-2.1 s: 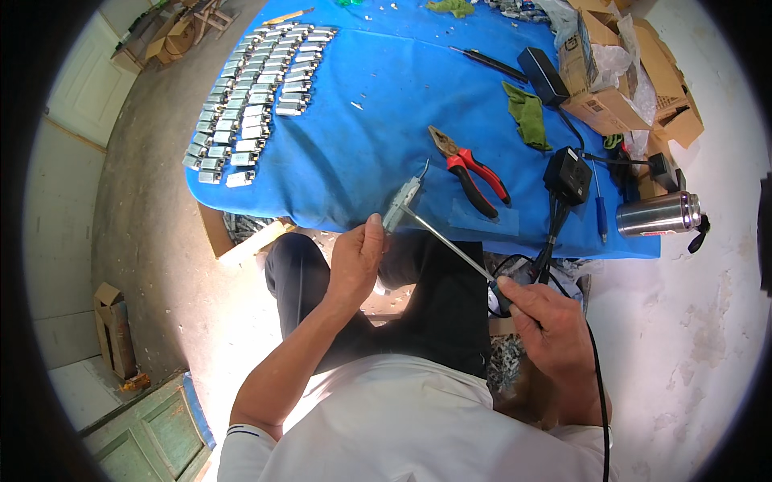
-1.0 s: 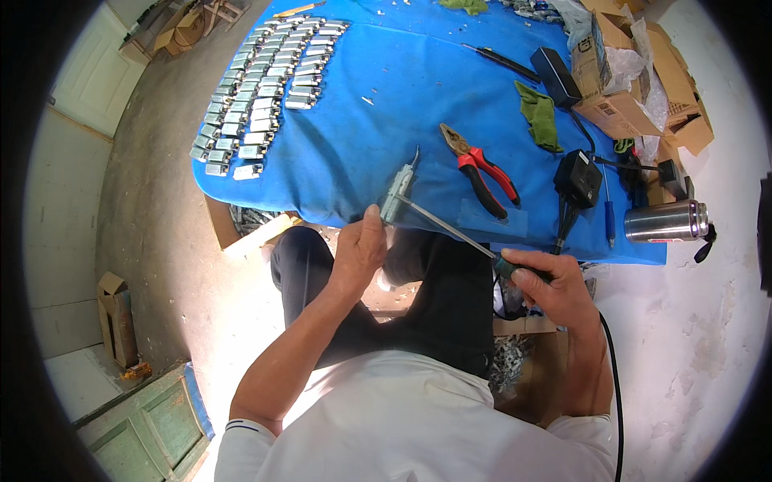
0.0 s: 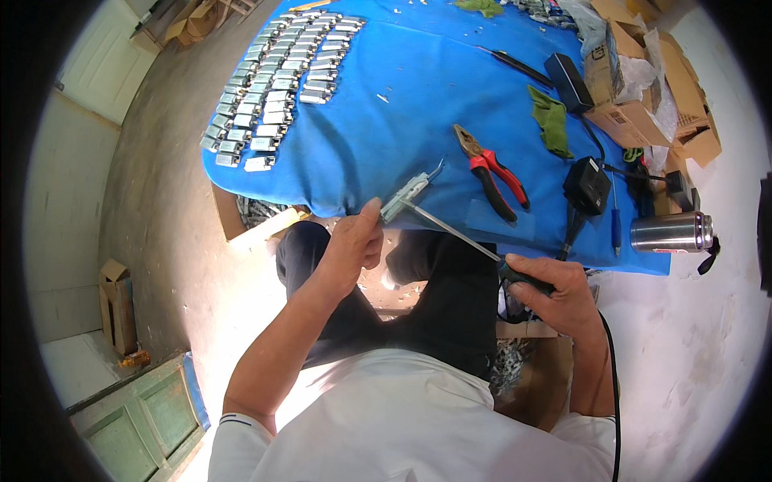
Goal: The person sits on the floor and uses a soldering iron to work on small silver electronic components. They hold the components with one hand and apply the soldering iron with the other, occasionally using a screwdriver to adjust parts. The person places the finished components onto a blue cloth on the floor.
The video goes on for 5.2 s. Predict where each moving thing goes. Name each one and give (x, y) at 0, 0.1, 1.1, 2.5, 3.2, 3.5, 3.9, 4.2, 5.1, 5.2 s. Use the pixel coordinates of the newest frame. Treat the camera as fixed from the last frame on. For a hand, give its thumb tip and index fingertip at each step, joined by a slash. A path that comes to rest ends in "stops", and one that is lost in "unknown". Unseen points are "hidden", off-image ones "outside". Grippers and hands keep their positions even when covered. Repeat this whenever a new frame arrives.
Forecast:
green-handled screwdriver: (490, 254) (490, 255) (489, 256) (486, 259) (541, 192) (507, 112) (503, 115) (521, 119) stops
silver hinge arm with wire tip: (404, 198) (405, 197) (402, 204) (400, 205) (388, 200) (388, 213) (386, 234) (414, 248) (385, 322) (391, 326)
left hand: (374, 199)/(355, 238) (373, 197)/(353, 238) (372, 195)/(359, 232) (371, 194)/(352, 229) (360, 197)/(345, 235) (356, 215)/(347, 258) (355, 239)/(350, 279) (380, 252)/(379, 290) (353, 320)/(348, 355) (359, 322)/(351, 357)
right hand: (516, 290)/(513, 258) (517, 289)/(511, 258) (520, 292)/(514, 262) (513, 287)/(508, 257) (550, 233)/(553, 204) (504, 141)/(523, 123) (510, 141)/(528, 131) (404, 280)/(410, 266) (446, 339)/(434, 324) (461, 336)/(446, 323)

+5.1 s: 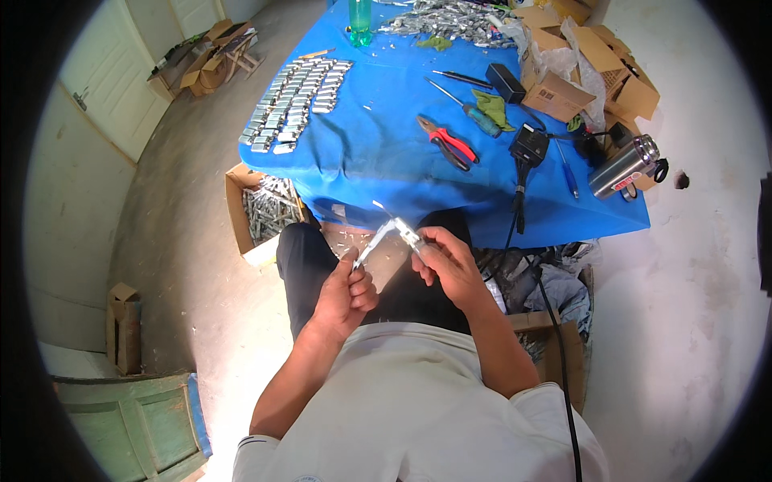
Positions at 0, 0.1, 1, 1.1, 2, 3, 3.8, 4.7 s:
silver hinge arm with wire tip: (375, 242) (381, 247) (428, 257) (430, 261) (447, 261) (417, 280) (397, 281) (402, 289)
silver hinge housing: (413, 239) (422, 240) hidden hidden hidden hidden (414, 275) (421, 274)
left hand: (351, 249)/(346, 283) (356, 251)/(349, 286) (407, 274)/(421, 297) (404, 270)/(421, 293) (406, 285)/(406, 308) (400, 274)/(408, 286) (391, 272)/(408, 289) (407, 285)/(411, 303)
right hand: (425, 248)/(415, 242) (437, 247)/(425, 242) (438, 250)/(409, 255) (439, 257)/(415, 263) (441, 260)/(439, 285) (409, 279)/(413, 307) (423, 292)/(425, 283) (430, 279)/(433, 275)

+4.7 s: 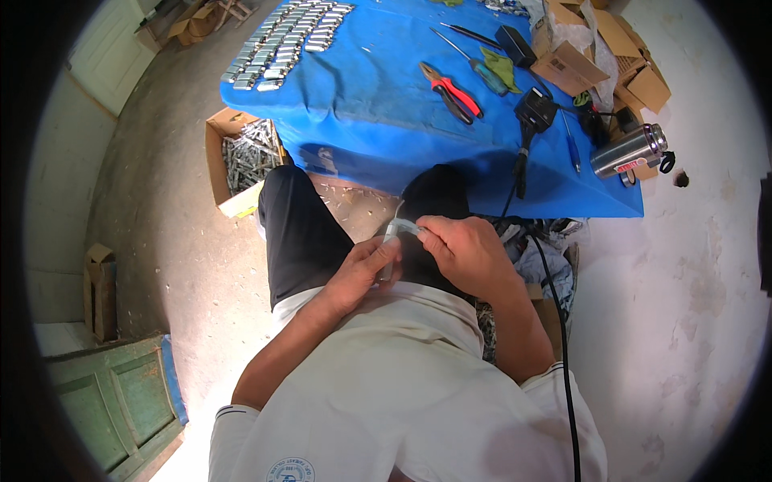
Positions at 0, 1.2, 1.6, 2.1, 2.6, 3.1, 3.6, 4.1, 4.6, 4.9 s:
silver hinge arm with wire tip: (390, 243) (387, 249) (371, 253) (374, 237) (376, 242) (382, 246) (352, 233) (357, 241) (369, 248) (375, 256)
silver hinge housing: (413, 228) (410, 239) (402, 244) (406, 228) (403, 235) (401, 241) (449, 244) hidden hidden hidden
left hand: (396, 239)/(398, 261) (400, 259)/(393, 270) (378, 257)/(367, 277) (380, 237)/(376, 262) (374, 239)/(377, 268) (387, 245)/(382, 272) (342, 226)/(350, 256) (346, 230)/(354, 261) (358, 231)/(370, 266) (368, 234)/(379, 270)
right hand: (424, 234)/(426, 231) (414, 244)/(429, 243) (410, 252)/(414, 252) (406, 238)/(403, 240) (407, 245)/(394, 239) (406, 248)/(399, 240) (460, 243)/(433, 244) (520, 301)/(507, 302) (471, 272)/(470, 267) (388, 236)/(385, 236)

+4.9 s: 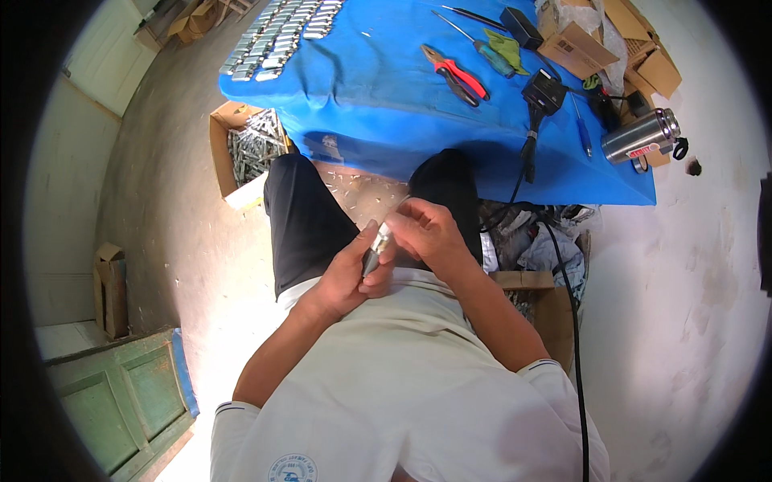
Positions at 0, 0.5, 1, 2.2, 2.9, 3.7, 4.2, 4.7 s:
silver hinge arm with wire tip: (378, 245) (386, 245) (393, 254) (409, 256) (408, 255) (404, 243) stops
left hand: (370, 222)/(382, 259) (374, 226)/(387, 256) (385, 229)/(391, 256) (403, 250)/(400, 268) (408, 253)/(403, 265) (399, 240)/(392, 251) (405, 253)/(396, 270) (399, 246)/(389, 260)
right hand: (391, 223)/(389, 224) (409, 235)/(409, 229) (422, 258)/(420, 242) (417, 264)/(420, 249) (412, 268)/(429, 264) (406, 254)/(421, 251) (418, 255)/(435, 253) (407, 256)/(423, 264)

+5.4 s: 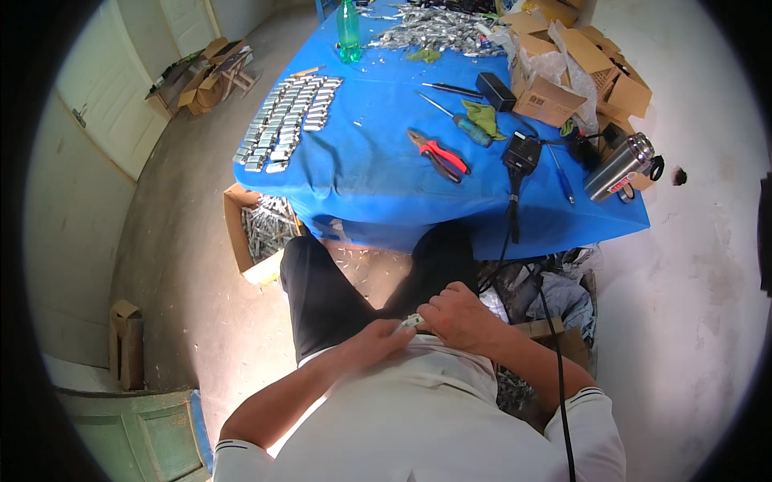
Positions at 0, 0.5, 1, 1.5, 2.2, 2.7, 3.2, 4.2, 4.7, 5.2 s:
silver hinge arm with wire tip: (409, 322) (427, 320) (426, 315) (418, 319) (423, 325) (419, 313) (417, 318) (400, 308) (403, 307) (408, 311)
left hand: (416, 328)/(402, 347) (433, 327)/(421, 348) (425, 317)/(421, 340) (418, 324)/(408, 343) (425, 330)/(415, 356) (410, 312)/(403, 339) (401, 307)/(408, 341) (387, 301)/(390, 322) (387, 299)/(393, 322) (411, 323)/(405, 342)
right hand: (423, 326)/(434, 320) (444, 323)/(456, 320) (437, 320)/(448, 317) (429, 323)/(433, 314) (435, 331)/(438, 315) (422, 321)/(431, 318) (431, 325)/(432, 310) (415, 315)/(422, 317) (417, 308)/(420, 300) (428, 308)/(427, 301)

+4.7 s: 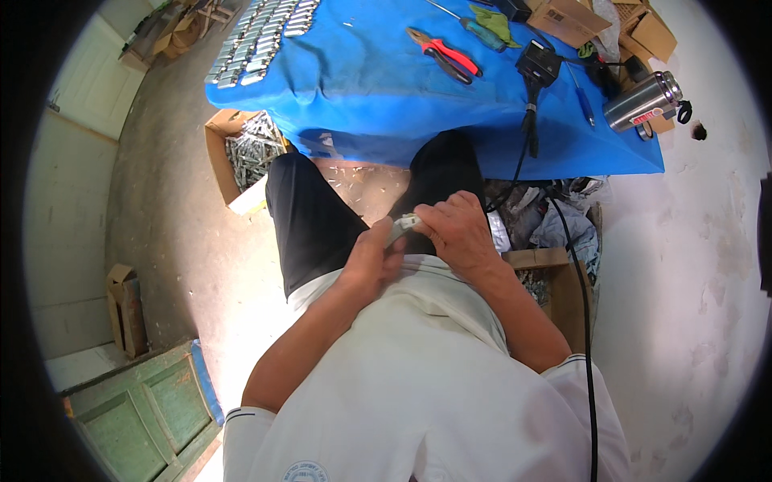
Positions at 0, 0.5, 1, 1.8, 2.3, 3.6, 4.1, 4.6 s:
silver hinge arm with wire tip: (403, 225) (410, 229) (402, 237) (393, 234) (403, 235) (404, 236) (418, 243) (411, 237)
left hand: (384, 217)/(391, 244) (413, 244)/(406, 267) (425, 253)/(408, 268) (411, 246)/(404, 258) (421, 244)/(412, 261) (411, 247)/(404, 259) (424, 252)/(415, 263) (426, 250)/(420, 261)
right hand: (419, 226)/(423, 217) (434, 226)/(433, 217) (429, 231)/(427, 226) (409, 237)/(419, 241) (418, 236)/(418, 245) (421, 247)/(433, 256) (427, 247)/(431, 236) (425, 238)/(431, 242)

